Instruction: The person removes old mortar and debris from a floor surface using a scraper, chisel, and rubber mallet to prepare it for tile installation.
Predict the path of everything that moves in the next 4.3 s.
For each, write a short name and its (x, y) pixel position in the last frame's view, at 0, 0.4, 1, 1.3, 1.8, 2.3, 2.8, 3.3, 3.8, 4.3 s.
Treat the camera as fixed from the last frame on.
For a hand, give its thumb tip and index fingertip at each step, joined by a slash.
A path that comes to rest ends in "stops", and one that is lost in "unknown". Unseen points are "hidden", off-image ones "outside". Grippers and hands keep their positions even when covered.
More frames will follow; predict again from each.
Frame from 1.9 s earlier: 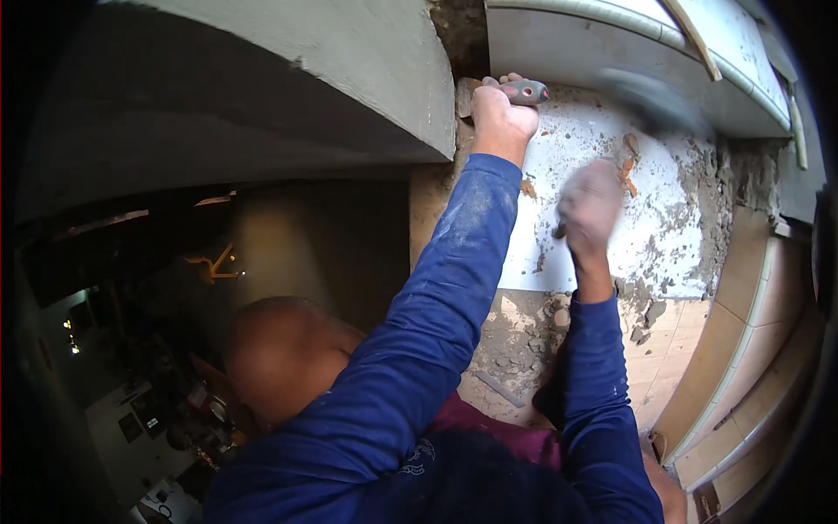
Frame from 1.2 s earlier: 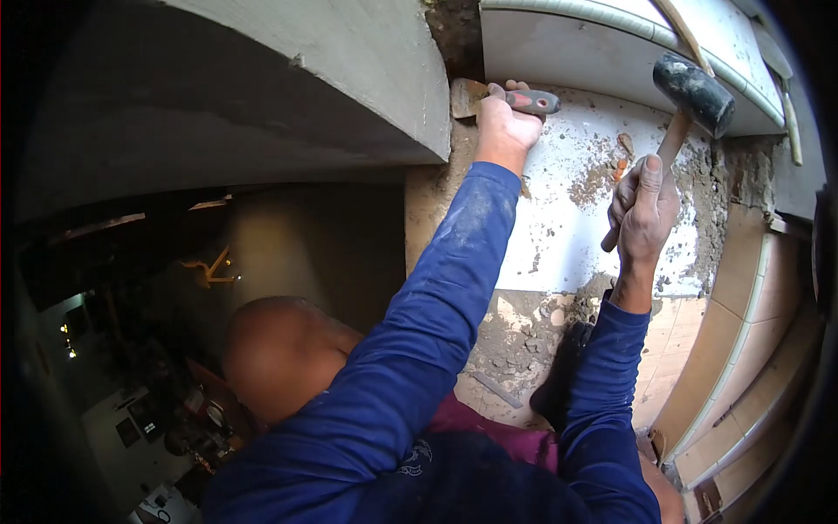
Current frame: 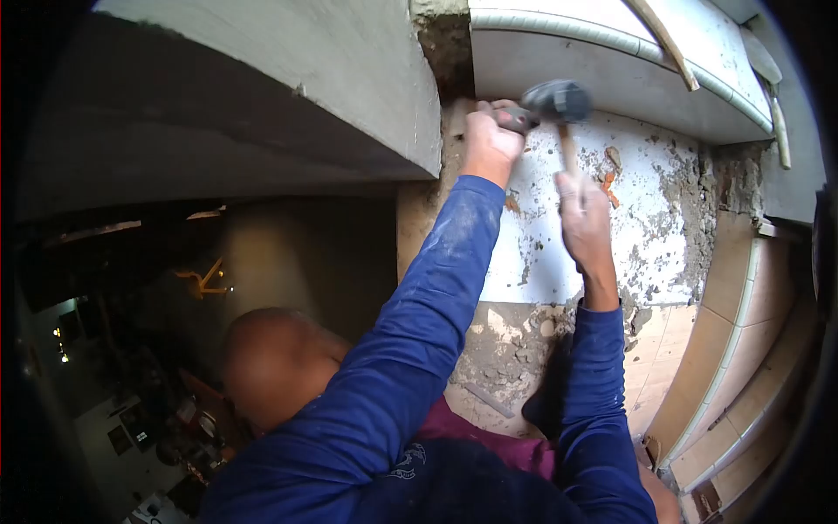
metal scraper with gray and red handle: (501, 118) (481, 101) (476, 100) (494, 128) (497, 119) (500, 121) (498, 119) (470, 89) (472, 96) (485, 101)
black rubber mallet with wooden handle: (566, 139) (669, 139) (548, 121) (643, 137) (640, 160) (571, 162) (633, 151) (531, 106) (524, 120) (630, 131)
left hand: (482, 104)/(494, 104) (459, 93)/(464, 90) (466, 95)/(463, 92) (481, 113)/(485, 111) (490, 107)/(489, 100) (492, 105)/(493, 101) (480, 105)/(486, 102) (455, 82)/(453, 76) (462, 91)/(462, 86) (472, 94)/(470, 89)
right hand: (565, 174)/(561, 187) (636, 178)/(616, 185) (551, 156)/(549, 161) (625, 168)/(606, 183) (610, 188)/(587, 206) (580, 188)/(568, 209) (601, 175)/(583, 190) (534, 148)/(538, 166) (539, 158)/(535, 156) (603, 164)/(592, 178)

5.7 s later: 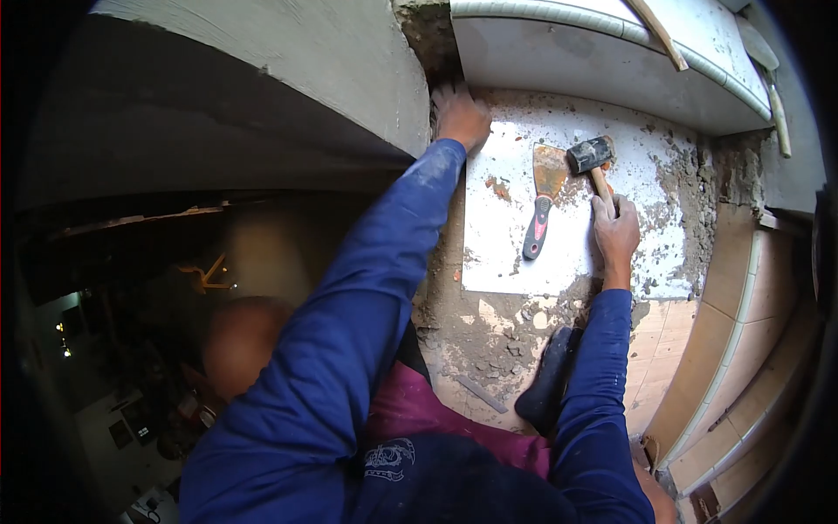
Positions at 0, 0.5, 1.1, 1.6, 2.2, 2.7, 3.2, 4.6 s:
metal scraper with gray and red handle: (543, 200) (543, 200) (543, 200) (543, 200) (543, 200) (543, 200) (543, 200) (423, 197)
left hand: (479, 103)/(463, 90) (481, 98)/(459, 89) (483, 124)/(463, 107) (479, 185)/(460, 170) (484, 233)/(468, 205) (478, 257)/(453, 218) (470, 268)/(452, 228) (445, 203)/(432, 197)
right hand: (598, 199)/(612, 200) (597, 199)/(609, 203) (639, 259)/(649, 243) (627, 267)/(631, 254) (554, 232)/(550, 219) (568, 220)/(570, 208) (572, 214)/(562, 201) (606, 217)/(614, 190)

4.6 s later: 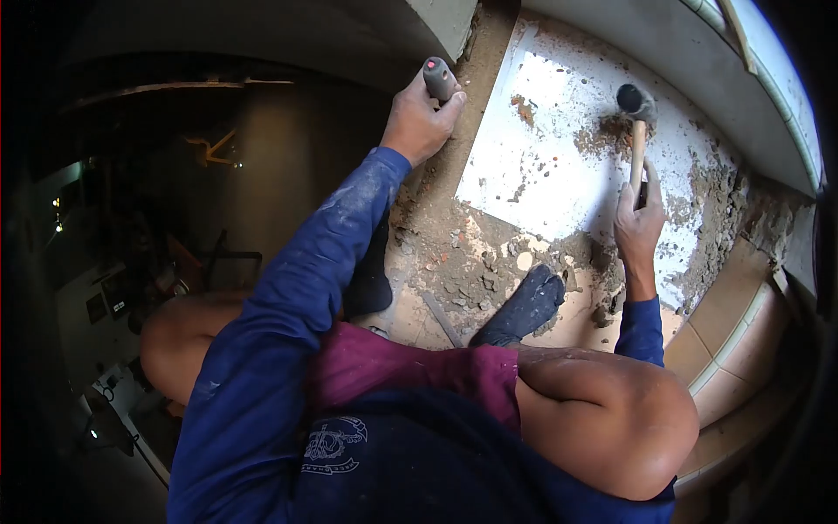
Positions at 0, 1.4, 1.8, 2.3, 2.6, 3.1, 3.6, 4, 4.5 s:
metal scraper with gray and red handle: (441, 86) (429, 105) (491, 134) (505, 140) (502, 132) (456, 107) (447, 108) (443, 103) (565, 148)
black rubber mallet with wooden handle: (638, 136) (607, 67) (703, 139) (620, 181) (622, 176) (708, 122) (486, 90) (626, 128) (606, 179)
left hand: (462, 97)/(451, 89) (446, 101)/(443, 98) (503, 139)/(507, 127) (510, 147)/(516, 135) (504, 131)/(506, 122) (473, 115)/(463, 105) (467, 118)/(459, 105) (459, 108)/(459, 98) (560, 150)/(574, 139)
right hand: (628, 180)/(645, 157) (620, 140)/(630, 82) (653, 201)/(691, 150) (611, 233)/(631, 201) (611, 218)/(632, 187) (640, 192)/(683, 129) (538, 150)/(516, 87) (624, 171)/(638, 139) (610, 222)/(624, 201)

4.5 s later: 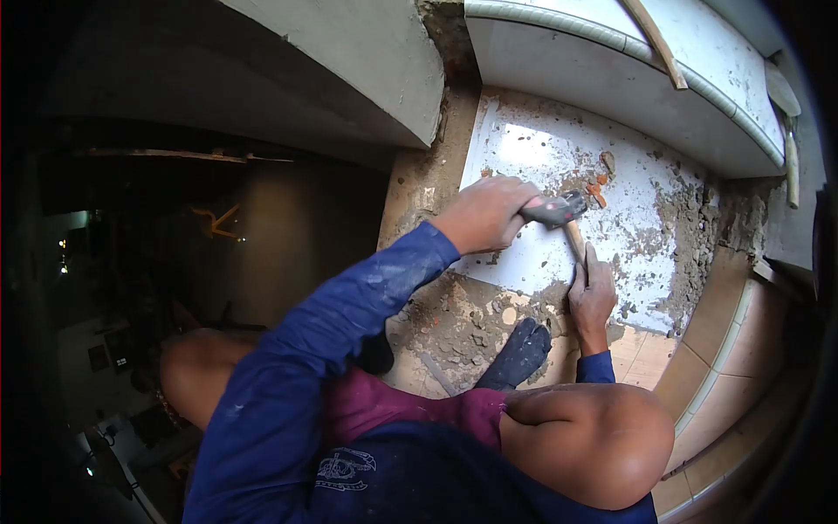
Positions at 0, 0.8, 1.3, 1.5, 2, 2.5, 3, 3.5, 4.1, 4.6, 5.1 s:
metal scraper with gray and red handle: (524, 210) (493, 202) (509, 154) (512, 142) (464, 182) (478, 132) (482, 143) (488, 156) (486, 181) (488, 183) (491, 193)
black rubber mallet with wooden handle: (572, 229) (579, 241) (573, 233) (535, 236) (472, 240) (516, 196) (518, 201) (500, 268) (509, 274) stops
pale wooden plank: (769, 274) (769, 274) (769, 274) (769, 274) (769, 274) (769, 274) (769, 274) (769, 274) (773, 278) (713, 333) (659, 305)
left hand: (517, 213)/(529, 201) (475, 204)/(486, 196) (507, 168)/(503, 158) (509, 160)/(506, 152) (476, 220)/(478, 203) (509, 156)/(499, 155) (509, 166)/(500, 165) (511, 175)/(499, 178) (488, 204)/(482, 194) (493, 206)/(489, 197) (492, 213)/(494, 206)
right hand: (581, 267)/(591, 244) (595, 172)/(599, 147) (582, 268)/(592, 260) (548, 277)/(552, 278) (495, 285)/(502, 271) (575, 313)/(584, 295) (567, 292)/(584, 270) (506, 293)/(508, 278) (765, 272)/(774, 271) (701, 350)/(720, 356) (620, 362)/(636, 318)

